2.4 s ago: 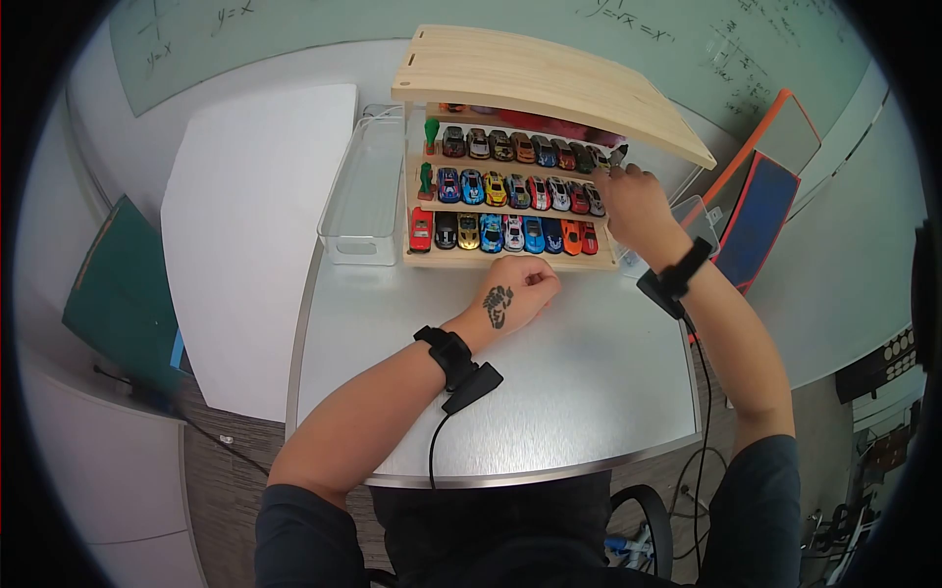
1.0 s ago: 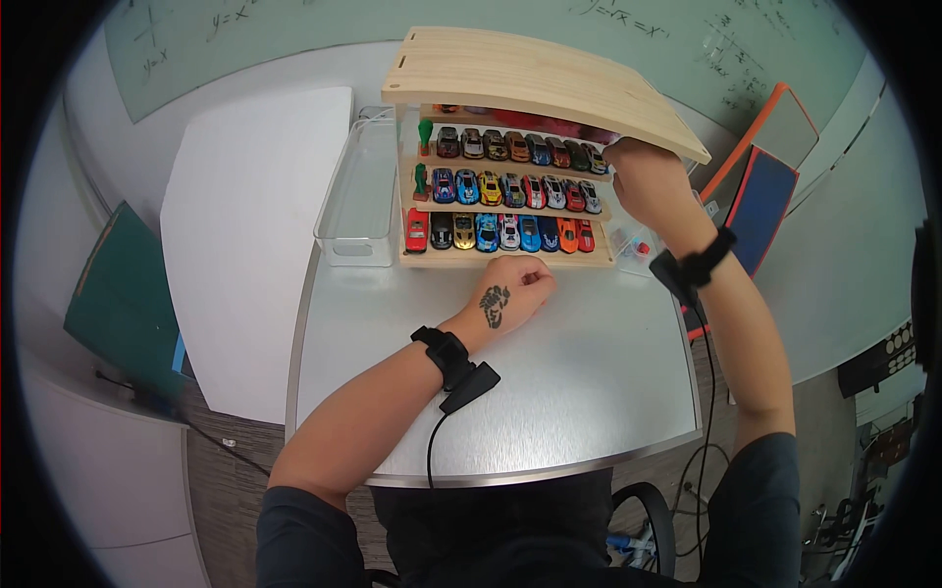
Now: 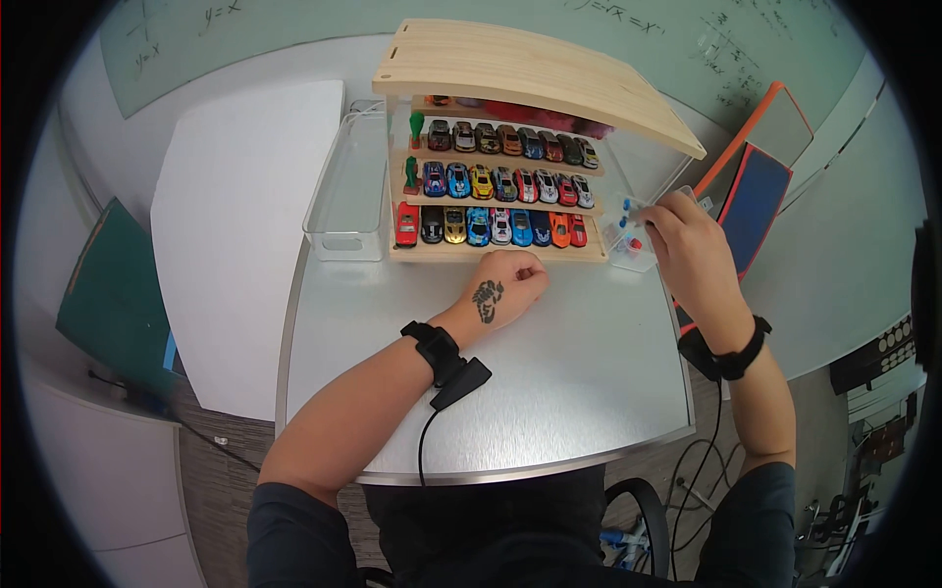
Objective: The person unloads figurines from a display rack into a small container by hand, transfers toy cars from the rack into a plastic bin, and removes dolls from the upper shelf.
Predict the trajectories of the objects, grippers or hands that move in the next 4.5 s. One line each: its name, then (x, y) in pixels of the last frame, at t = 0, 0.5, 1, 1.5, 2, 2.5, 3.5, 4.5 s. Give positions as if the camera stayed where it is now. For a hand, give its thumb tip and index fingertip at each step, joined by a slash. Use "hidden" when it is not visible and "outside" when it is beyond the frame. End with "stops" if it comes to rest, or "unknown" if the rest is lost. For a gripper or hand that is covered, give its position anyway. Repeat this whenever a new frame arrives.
small blue figurine: (629, 213) (644, 239) hidden hidden hidden hidden hidden hidden
dark green toy tree: (411, 173) (411, 173) (411, 173) (406, 173) (540, 220) (645, 223) hidden hidden
left hand: (543, 277)/(543, 286) (543, 277)/(542, 285) (536, 269)/(533, 276) (535, 270)/(534, 270) (535, 271)/(529, 276) (531, 268)/(531, 277) (440, 138)/(441, 104) (655, 241)/(662, 231)
right hand: (658, 235)/(647, 218) (664, 236)/(658, 229) (566, 242)/(560, 239) (414, 176)/(412, 157) (556, 201)/(563, 190) (652, 230)/(654, 218) (643, 247)/(636, 241) (671, 241)/(675, 227)

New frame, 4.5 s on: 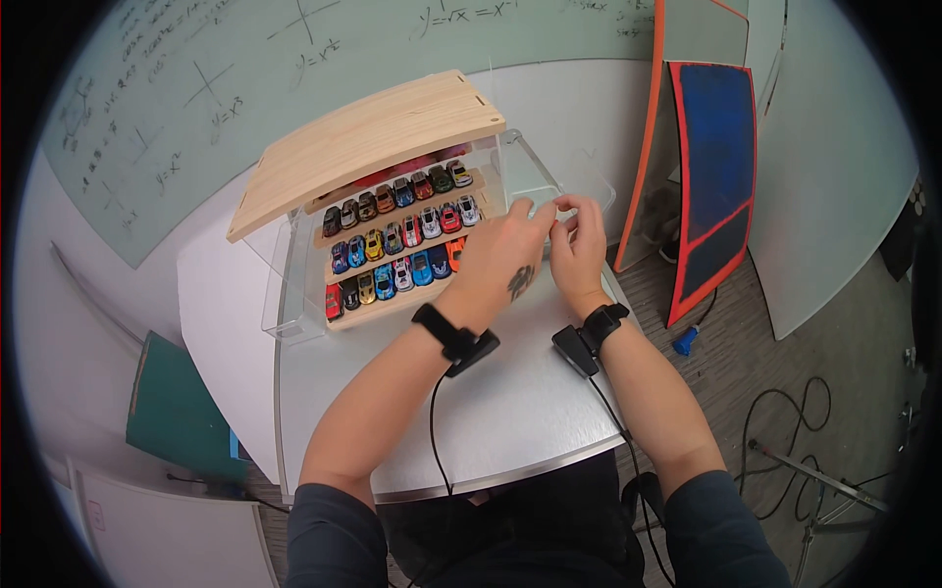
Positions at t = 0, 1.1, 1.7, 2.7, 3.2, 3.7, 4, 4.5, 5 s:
clear long plastic bin: (294, 287) (294, 287) (294, 287) (294, 287) (294, 287) (294, 287) (294, 287) (302, 299) (358, 400)
left hand: (532, 231)/(535, 217) (369, 219)/(365, 210) (523, 268)/(521, 259) (332, 183)/(326, 182) (563, 250)/(550, 221) (512, 285)/(504, 281) (360, 328)/(358, 328) (291, 349)/(280, 346) (449, 417)/(435, 376)
right hand: (562, 220)/(559, 203) (558, 226)/(550, 228) (571, 224)/(563, 227) (566, 226)/(558, 230) (588, 215)/(576, 221) (567, 219)/(555, 221) (517, 256)/(506, 265) (491, 273)/(484, 287) (487, 282)/(479, 292)

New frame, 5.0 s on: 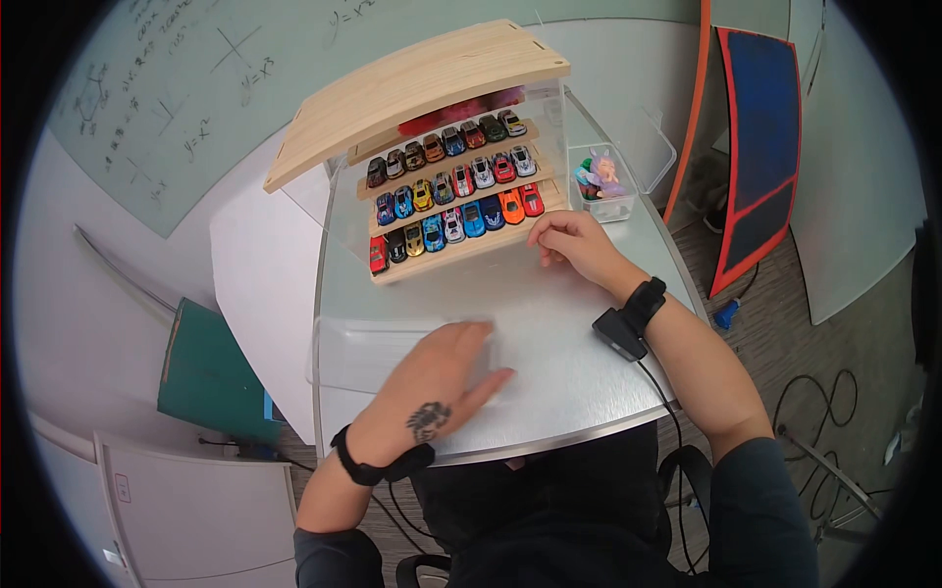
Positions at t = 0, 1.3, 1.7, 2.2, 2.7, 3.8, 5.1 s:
clear long plastic bin: (405, 357) (493, 309) stops
red toy sedan: (378, 254) (378, 247) (366, 268) (413, 332) hidden (411, 339) (411, 339)
left hand: (505, 375)/(492, 331) (381, 280)/(383, 254) (376, 279)/(368, 250) (425, 360)/(425, 331) (426, 363)/(415, 347) (401, 264)/(399, 242) (412, 271)/(413, 246)
right hand: (544, 234)/(536, 245) (571, 244)/(532, 242) (572, 242)/(534, 241) (573, 246)/(539, 242) (576, 247)/(538, 244) (570, 251)/(526, 245) (584, 251)/(534, 242)

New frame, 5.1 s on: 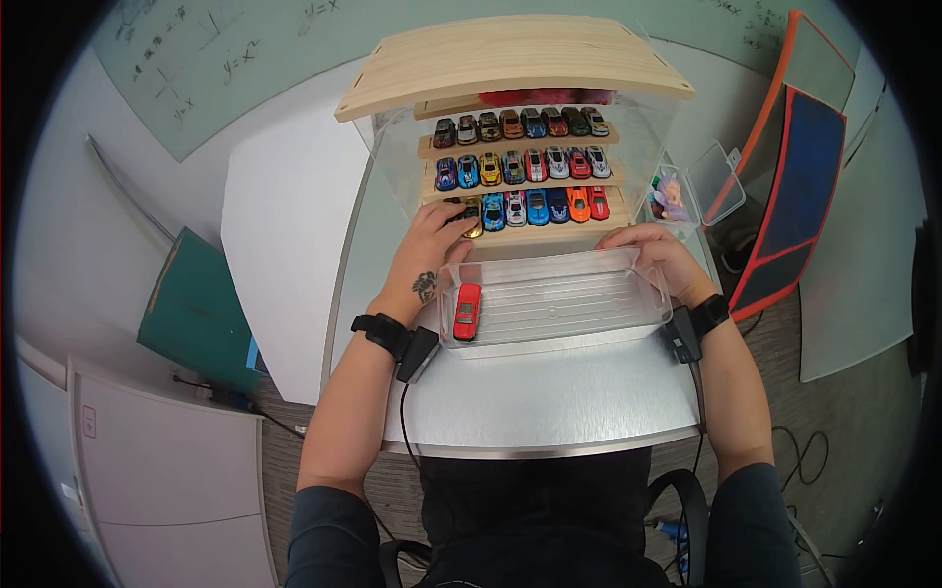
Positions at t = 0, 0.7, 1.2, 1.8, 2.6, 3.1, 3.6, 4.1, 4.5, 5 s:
black toy car: (455, 210) hidden hidden hidden (481, 331) stops
gold toy car: (471, 220) (462, 215) (461, 204) (534, 277) (522, 333) stops
left hand: (468, 246)/(475, 219) (440, 229)/(445, 213) (434, 221)/(439, 204) (496, 286)/(512, 268) (448, 271)/(477, 262) (436, 251)/(449, 256) (440, 248)/(446, 259) (444, 247)/(448, 259) unknown
right hand: (647, 266)/(603, 246) (644, 266)/(605, 247) (643, 261)/(606, 244) (630, 233)/(607, 229) (614, 253)/(599, 262) (636, 216)/(621, 217) (516, 205)/(489, 208) (494, 211)/(490, 210) (500, 216)/(482, 215) (508, 213)/(480, 207)

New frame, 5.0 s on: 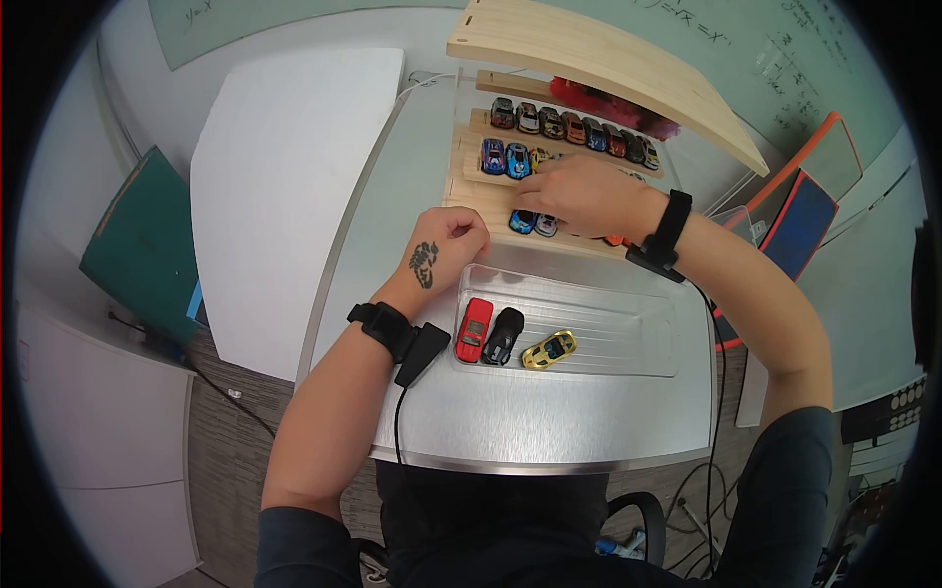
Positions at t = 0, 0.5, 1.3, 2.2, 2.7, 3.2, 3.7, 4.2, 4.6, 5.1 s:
blue patterned toy car: (524, 218) (504, 218) (586, 325) (552, 359) stops
white and pink toy car: (548, 222) (522, 234) (604, 344) (591, 350) stops
light blue toy car: (575, 218) (575, 218) (575, 218) (569, 224) (541, 232) (590, 334) (625, 329) stops
navy blue toy car: (595, 222) (595, 222) (595, 222) (588, 232) (546, 242) (605, 347) (624, 363) stops
orange toy car: (613, 228) (613, 228) (613, 228) (613, 228) (613, 228) (613, 228) (613, 228) (601, 234) (598, 234) (612, 257)
red toy sports car: (632, 232) (632, 232) (632, 232) (632, 232) (632, 232) (632, 232) (632, 232) (613, 247) (604, 258) (635, 278)
right hand: (554, 217)/(526, 202) (534, 243)/(509, 205) (607, 360)/(576, 315) (597, 225)/(564, 210) (562, 253)/(540, 221) (602, 365)/(580, 328) (647, 248)/(626, 227) (615, 269)/(601, 245) (613, 270)/(596, 253) (616, 287)/(594, 268)

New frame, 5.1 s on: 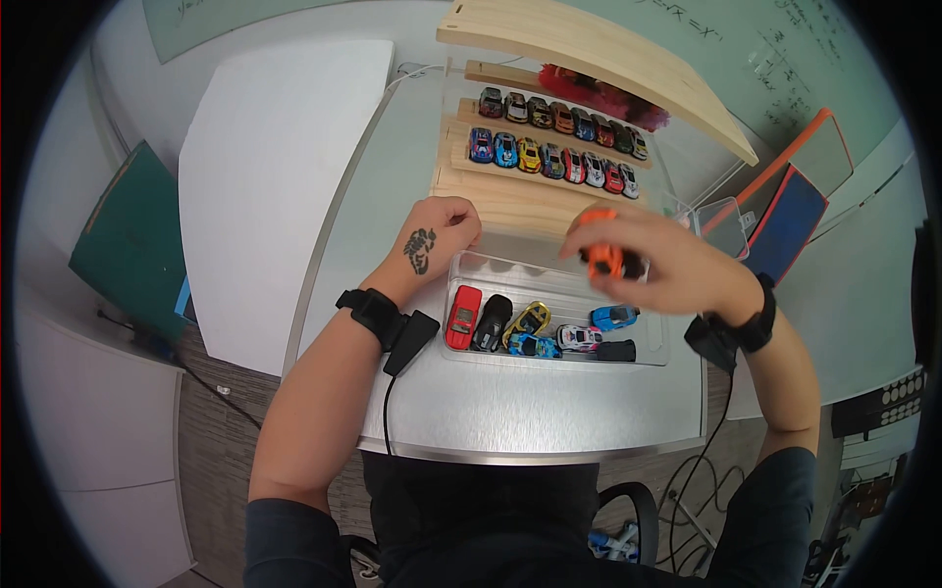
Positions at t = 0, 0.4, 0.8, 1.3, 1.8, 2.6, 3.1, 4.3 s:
orange toy car: (601, 241) (512, 344) stops
red toy sports car: (624, 265) (539, 296) stops
silver toy race car: (629, 181) (629, 181) (625, 199) (620, 219) (488, 295) stops
red toy race car: (612, 176) (612, 176) (612, 181) (629, 203) (487, 333) stops
white toy race car: (593, 171) (593, 171) (593, 171) (593, 171) hidden hidden (634, 305) (610, 333)
red and white striped toy car: (573, 166) (573, 166) (573, 166) (573, 166) (575, 169) (579, 173) (609, 304) (579, 317)
gray toy car: (552, 160) (552, 160) (552, 160) (552, 160) (552, 160) (552, 160) (552, 160) (588, 244)
yellow toy car: (528, 154) (528, 154) (528, 154) (528, 154) (528, 154) (528, 154) (528, 154) (572, 232)
right hand: (605, 272)/(582, 253) (624, 206)/(601, 171) (626, 201)/(610, 163) (635, 220)/(620, 192) (578, 225)/(550, 194) (592, 191)/(584, 165) (647, 315)/(627, 294) (605, 238)/(586, 216)

